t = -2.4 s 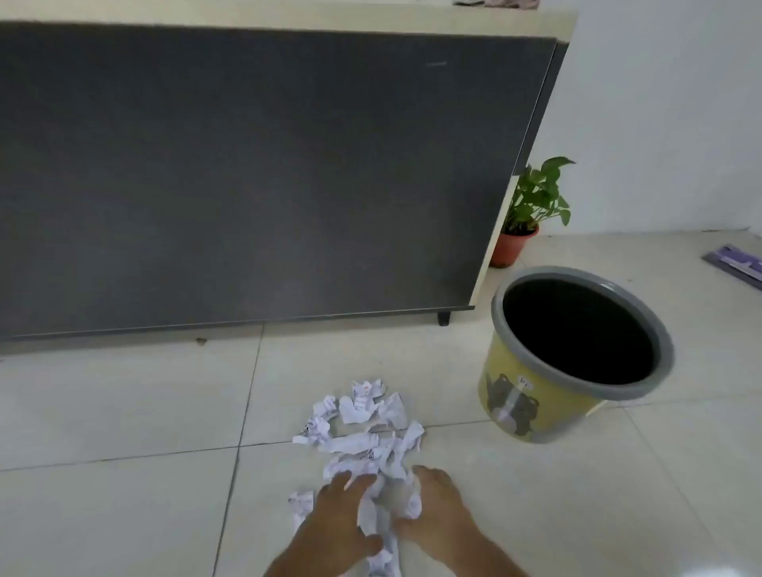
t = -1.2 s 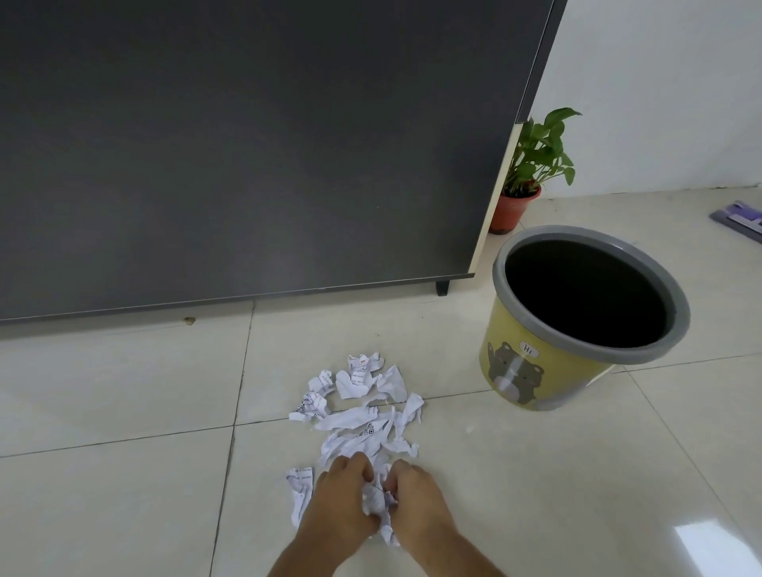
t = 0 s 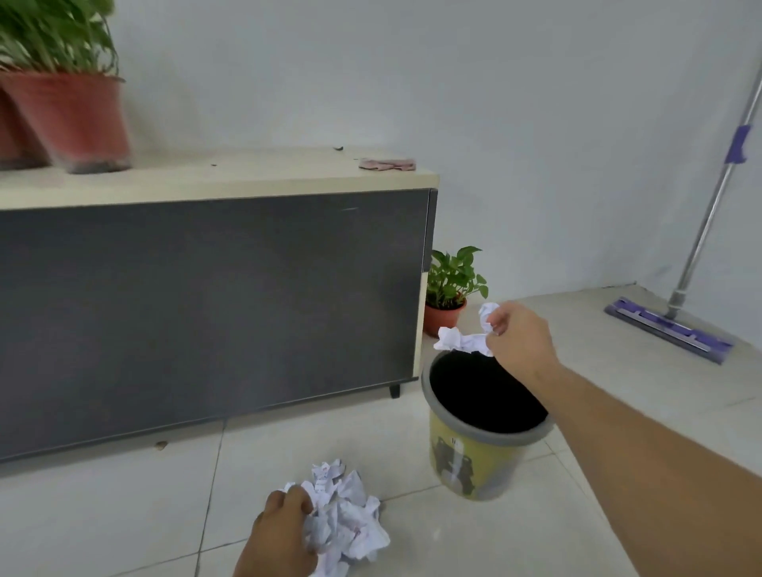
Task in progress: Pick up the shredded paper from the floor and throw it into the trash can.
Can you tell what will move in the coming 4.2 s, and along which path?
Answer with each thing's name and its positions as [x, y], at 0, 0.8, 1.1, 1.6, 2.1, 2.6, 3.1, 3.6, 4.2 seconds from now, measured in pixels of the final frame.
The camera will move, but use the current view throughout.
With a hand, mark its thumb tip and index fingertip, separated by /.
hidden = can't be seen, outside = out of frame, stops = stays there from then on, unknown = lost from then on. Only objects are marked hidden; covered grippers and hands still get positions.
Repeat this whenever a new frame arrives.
large bunch of paper shreds: [336, 529] [333, 537] [327, 535] [330, 539] [326, 567] [320, 544] [386, 377] [502, 346] [492, 374]
left hand: [309, 537]/[312, 502] [313, 559]/[305, 521] [317, 559]/[308, 521] outside/[311, 539] outside/[312, 543] [309, 564]/[308, 528] [378, 407]/[377, 386] [501, 363]/[503, 343] [492, 396]/[488, 352]
right hand: [497, 339]/[486, 327] [383, 418]/[401, 373] [332, 519]/[347, 460] [305, 564]/[327, 510] outside/[317, 539] [305, 560]/[316, 539] [376, 400]/[385, 388] [504, 356]/[518, 349] [491, 384]/[498, 371]

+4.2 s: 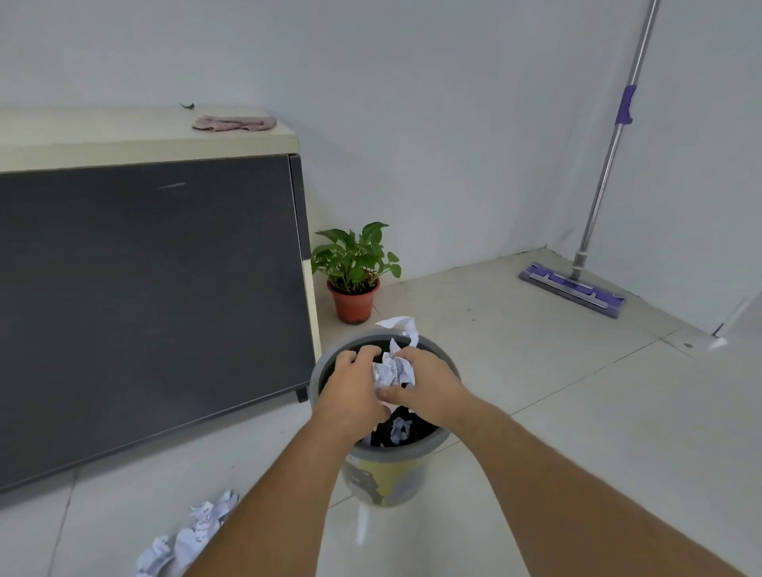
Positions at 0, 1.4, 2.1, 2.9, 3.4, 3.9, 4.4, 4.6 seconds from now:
large bunch of paper shreds: [394, 368] [393, 423] stops
crumpled printed paper scrap: [155, 557] [155, 557] [155, 557] [155, 557] [155, 557] [181, 567] [170, 483] [201, 394]
small twisted paper scrap: [250, 565] [250, 565] [250, 565] [250, 565] [250, 565] [227, 547] [211, 466] [233, 379]
left hand: [382, 404]/[378, 351] [128, 498]/[101, 432] [154, 485]/[137, 425] [149, 567]/[148, 509] outside/[178, 542] outside/[173, 569] [156, 480]/[156, 484] [181, 406]/[191, 396]
right hand: [376, 394]/[387, 374] [206, 453]/[240, 390] [201, 447]/[234, 389] [204, 530]/[226, 475] outside/[236, 537] [243, 559]/[235, 542] [213, 485]/[213, 461] [230, 402]/[234, 372]

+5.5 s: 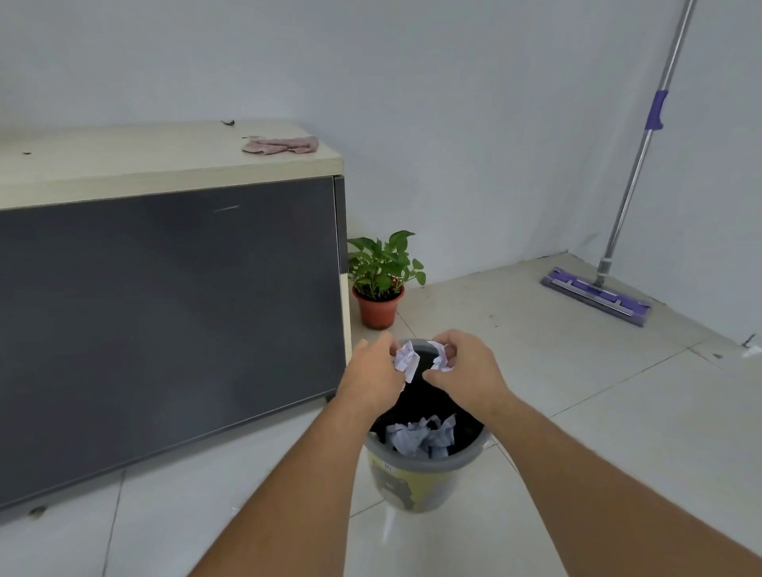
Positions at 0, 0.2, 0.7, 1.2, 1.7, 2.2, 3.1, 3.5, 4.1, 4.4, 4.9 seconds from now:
crumpled printed paper scrap: [406, 360] [405, 405] hidden hidden hidden hidden hidden hidden hidden hidden hidden
small twisted paper scrap: [442, 357] [437, 412] hidden hidden hidden hidden hidden hidden hidden hidden hidden
clump of crumpled paper scraps: [260, 530] [260, 530] [260, 530] [260, 530] [254, 533] [251, 549] [283, 496] [296, 382] [438, 380] [435, 417] [382, 437]
tapered white paper strip: outside outside outside outside outside outside outside [254, 423] [407, 404] [402, 411] hidden
left hand: [398, 364]/[399, 353] [393, 394]/[402, 345] [275, 434]/[273, 384] outside/[201, 516] [252, 569]/[242, 510] outside/[222, 516] outside [252, 411]/[250, 404] [397, 385]/[401, 378] [398, 386]/[385, 358] [184, 544]/[172, 512]
right hand: [428, 376]/[430, 347] [424, 386]/[434, 347] [329, 414]/[339, 375] [231, 536]/[240, 490] [248, 566]/[253, 503] [269, 550]/[263, 526] [296, 483]/[289, 483] [317, 380]/[301, 376] [455, 379]/[443, 374] [421, 410]/[430, 372] [227, 527]/[232, 488]

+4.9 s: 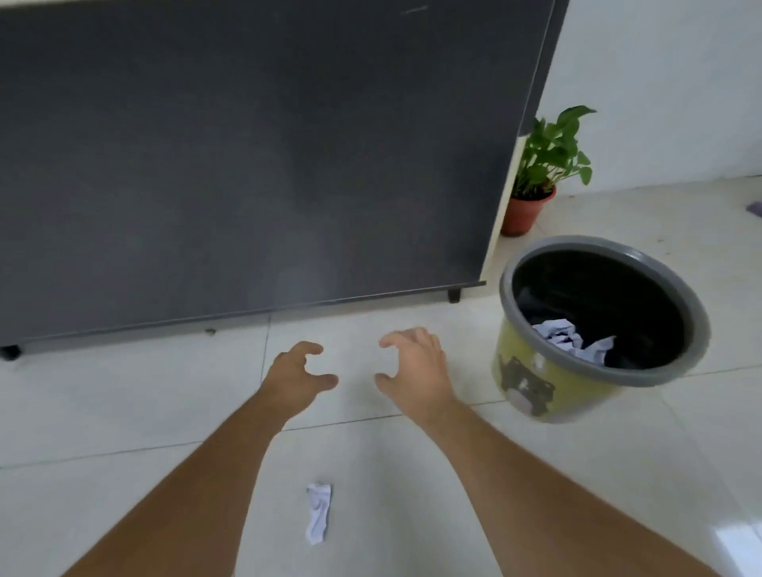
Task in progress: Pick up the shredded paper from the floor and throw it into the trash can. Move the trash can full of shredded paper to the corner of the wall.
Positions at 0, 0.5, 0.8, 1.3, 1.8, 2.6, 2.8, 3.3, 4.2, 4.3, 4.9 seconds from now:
yellow trash can with gray rim: [596, 328] [596, 328] [596, 328] [596, 328] [596, 328] [596, 328] [596, 328] [596, 328] [596, 328] [579, 328] [607, 314]
short printed paper strip: [318, 512] [349, 460] [369, 427] [404, 370] [633, 251] hidden hidden hidden hidden hidden hidden
left hand: [338, 379]/[325, 350] [279, 472]/[273, 444] [278, 476]/[271, 452] [363, 390]/[351, 365] [507, 295]/[486, 263] [506, 307]/[488, 277] [522, 305]/[499, 277] [552, 305]/[526, 282] [524, 302]/[520, 283] [524, 298]/[522, 279] [543, 274]/[542, 248]
right hand: [376, 375]/[380, 343] [296, 530]/[293, 479] [323, 503]/[312, 483] [408, 376]/[395, 361] [626, 263]/[620, 239] [593, 283]/[611, 249] [603, 286]/[627, 252] [700, 316]/[740, 294] [694, 325]/[690, 309] [700, 322]/[697, 305] outside/[756, 280]

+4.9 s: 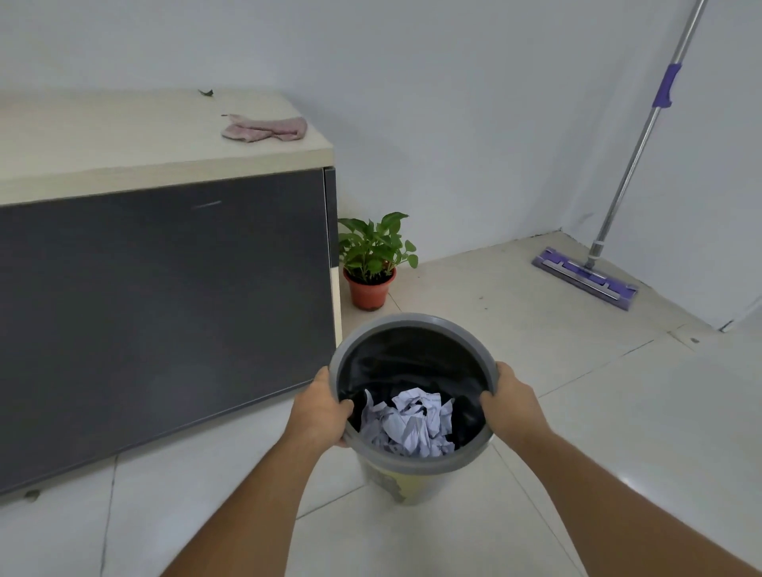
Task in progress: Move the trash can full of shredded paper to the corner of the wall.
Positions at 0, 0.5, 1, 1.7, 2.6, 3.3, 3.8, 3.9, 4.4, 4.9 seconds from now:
yellow trash can with gray rim: [413, 407] [563, 1] hidden hidden hidden outside outside outside outside outside
left hand: [347, 402]/[346, 377] [364, 10]/outside unknown
right hand: [491, 392]/[488, 373] [725, 17]/[700, 12] unknown

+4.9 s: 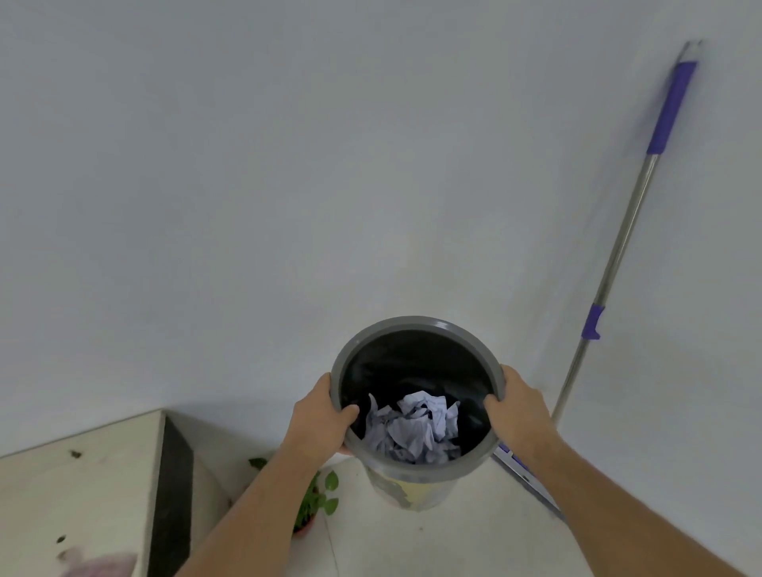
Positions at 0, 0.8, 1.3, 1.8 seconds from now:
yellow trash can with gray rim: [416, 412] [396, 520] [394, 528] [398, 530]
left hand: [356, 403]/[348, 381] [360, 516]/[355, 498] [361, 529]/[359, 511] [366, 532]/[359, 509]
right hand: [487, 396]/[487, 374] [440, 510]/[441, 494] [436, 523]/[437, 506] [439, 531]/[442, 511]

